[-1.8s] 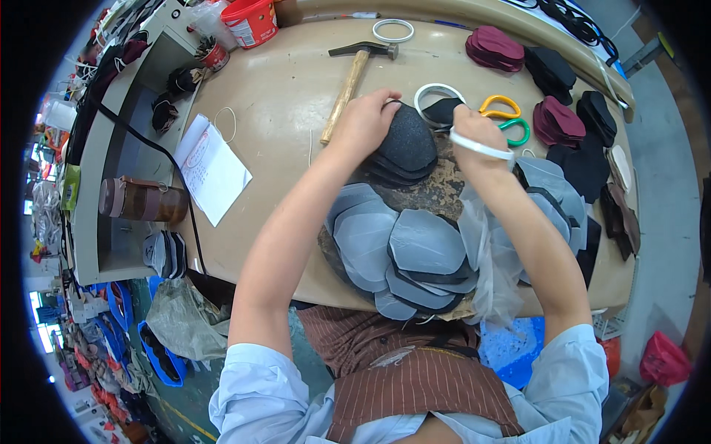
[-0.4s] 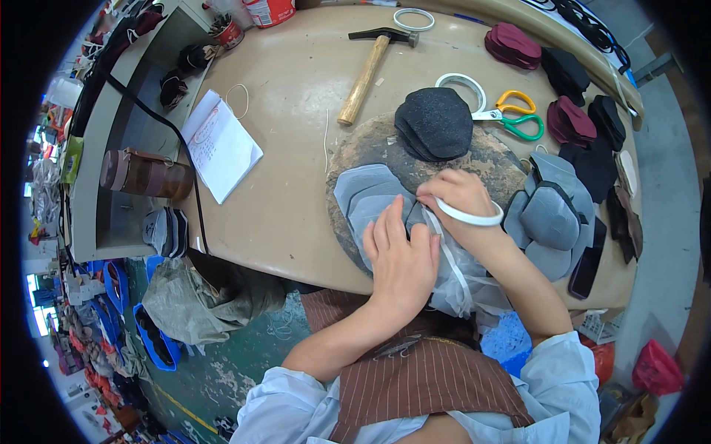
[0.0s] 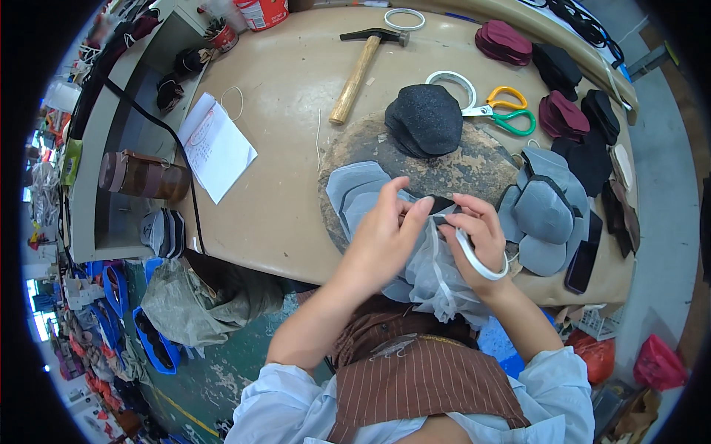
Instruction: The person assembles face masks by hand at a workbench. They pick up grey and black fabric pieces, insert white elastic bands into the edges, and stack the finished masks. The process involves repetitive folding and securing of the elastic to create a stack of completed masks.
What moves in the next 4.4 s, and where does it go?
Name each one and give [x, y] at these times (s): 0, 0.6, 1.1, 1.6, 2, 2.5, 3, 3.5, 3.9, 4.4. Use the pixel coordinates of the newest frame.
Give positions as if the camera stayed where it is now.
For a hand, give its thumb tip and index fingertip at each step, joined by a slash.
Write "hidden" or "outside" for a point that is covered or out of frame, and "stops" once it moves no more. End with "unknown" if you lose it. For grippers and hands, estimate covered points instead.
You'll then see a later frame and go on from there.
white tape roll: [482, 255] [544, 277] [514, 230] [549, 225] [573, 246] [541, 292] [476, 268] [480, 279] [483, 278] [550, 327]
bunch of translucent backing films: [439, 277] [482, 299] [476, 278] [486, 261] [510, 307] [471, 306] [448, 295] [436, 288] [437, 286] [487, 326]
black fabric piece: [433, 211] [412, 196] [404, 214] [415, 210] [431, 116] [423, 114] [423, 114] [423, 114] [423, 114] hidden
black fabric piece: hidden hidden hidden hidden hidden [435, 231] [424, 234] [445, 231] [452, 230] [429, 119]
bunch of grey film-backed fabric pieces: hidden [440, 236] [447, 212] [469, 167] [490, 239] hidden hidden hidden hidden hidden
left hand: [429, 211]/[411, 193] [398, 169]/[406, 167] [411, 216]/[410, 178] [416, 206]/[416, 174] [421, 103]/[412, 66] [463, 304]/[458, 275] [434, 274]/[424, 252] [440, 239]/[435, 214] [447, 233]/[452, 198] [421, 98]/[418, 80]
right hand: [445, 230]/[449, 219] [492, 268]/[510, 265] [458, 223]/[481, 220] [500, 191]/[518, 204] [525, 238]/[544, 241] [480, 283]/[474, 263] [434, 244]/[435, 237] [438, 250]/[442, 247] [438, 249]/[445, 244] [497, 334]/[505, 319]

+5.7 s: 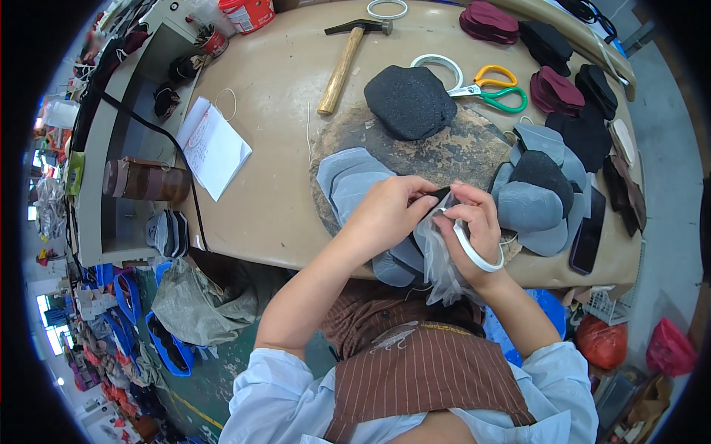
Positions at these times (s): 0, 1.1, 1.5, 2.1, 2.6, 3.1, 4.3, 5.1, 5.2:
white tape roll: [479, 249] [469, 270] [467, 280] [551, 328] [458, 216] [494, 247] [546, 248] [499, 253] [504, 264]
bunch of translucent backing films: [444, 261] [439, 280] [430, 274] [494, 361] [429, 275] [421, 308] [485, 273] [448, 281] [448, 282]
black fabric piece: [433, 216] [416, 109] [416, 109] hidden hidden hidden hidden hidden hidden
black fabric piece: hidden [420, 225] [422, 234] [453, 129] [421, 106] [421, 106] hidden hidden hidden
black fabric piece: hidden hidden hidden [368, 202] [368, 202] [371, 196] [436, 103] stops
left hand: [430, 200]/[430, 190] [428, 258]/[420, 244] [425, 235]/[416, 217] [431, 94]/[430, 88] [421, 271]/[420, 256] [367, 204]/[352, 173] [434, 106]/[402, 65] [437, 243]/[427, 180] [438, 248]/[428, 184]
right hand: [438, 224]/[454, 219] [434, 244]/[434, 233] [433, 260]/[425, 254] [505, 365]/[502, 357] [397, 216]/[383, 192] [450, 292]/[458, 271] [487, 257]/[507, 251] [445, 238]/[436, 226] [449, 244]/[441, 233]

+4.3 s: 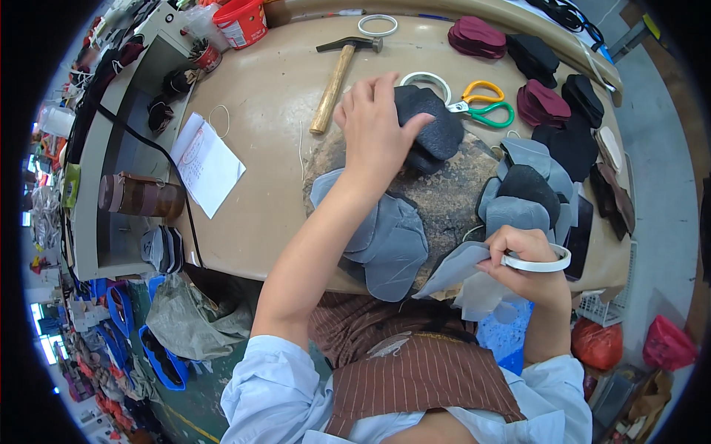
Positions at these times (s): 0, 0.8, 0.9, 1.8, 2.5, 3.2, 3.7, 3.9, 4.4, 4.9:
white tape roll: [537, 261] [492, 267] [496, 278] [528, 297] [411, 228] [455, 265] [563, 276] [502, 258] [397, 208] [420, 230]
bunch of translucent backing films: [478, 286] [442, 295] [442, 295] [463, 293] [426, 290] [423, 292] [494, 297] [441, 281] [412, 277] [406, 271]
black fabric piece: hidden [423, 246] [423, 249] [433, 117] [433, 117] [433, 117] hidden hidden hidden hidden
black fabric piece: hidden hidden hidden hidden [365, 220] [414, 238] [415, 119] stops
black fabric piece: hidden [332, 204] [332, 204] [332, 204] [332, 204] [332, 204] [332, 204] [332, 204] [337, 205] [352, 215]
left hand: [429, 125]/[399, 84] [431, 258]/[421, 197] [433, 263]/[423, 201] [430, 155]/[417, 116] [398, 263]/[375, 233] [398, 239]/[416, 243] [385, 96]/[384, 87] [416, 223]/[417, 197] [371, 231]/[347, 211] [355, 199]/[355, 191]
right hand: [479, 271]/[499, 265] [440, 254]/[431, 242] [443, 259]/[436, 249] [482, 301]/[477, 288] [370, 217]/[368, 214] [417, 256]/[415, 250] [522, 266]/[528, 264] [443, 245]/[429, 230] [356, 199]/[353, 190] [379, 216]/[378, 207]

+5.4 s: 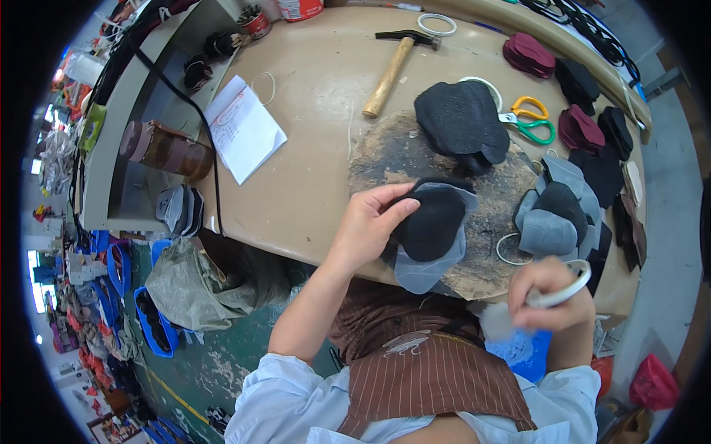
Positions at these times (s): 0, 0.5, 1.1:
white tape roll: [559, 286] [542, 223] [518, 222]
bunch of translucent backing films: [500, 322] [506, 272] [497, 268]
black fabric piece: [429, 220] [382, 208] [363, 193]
left hand: [415, 204]/[420, 188] [358, 187]/[363, 176] [331, 172]/[350, 164]
right hand: [510, 318]/[520, 303] [485, 220]/[506, 213] [479, 209]/[493, 207]

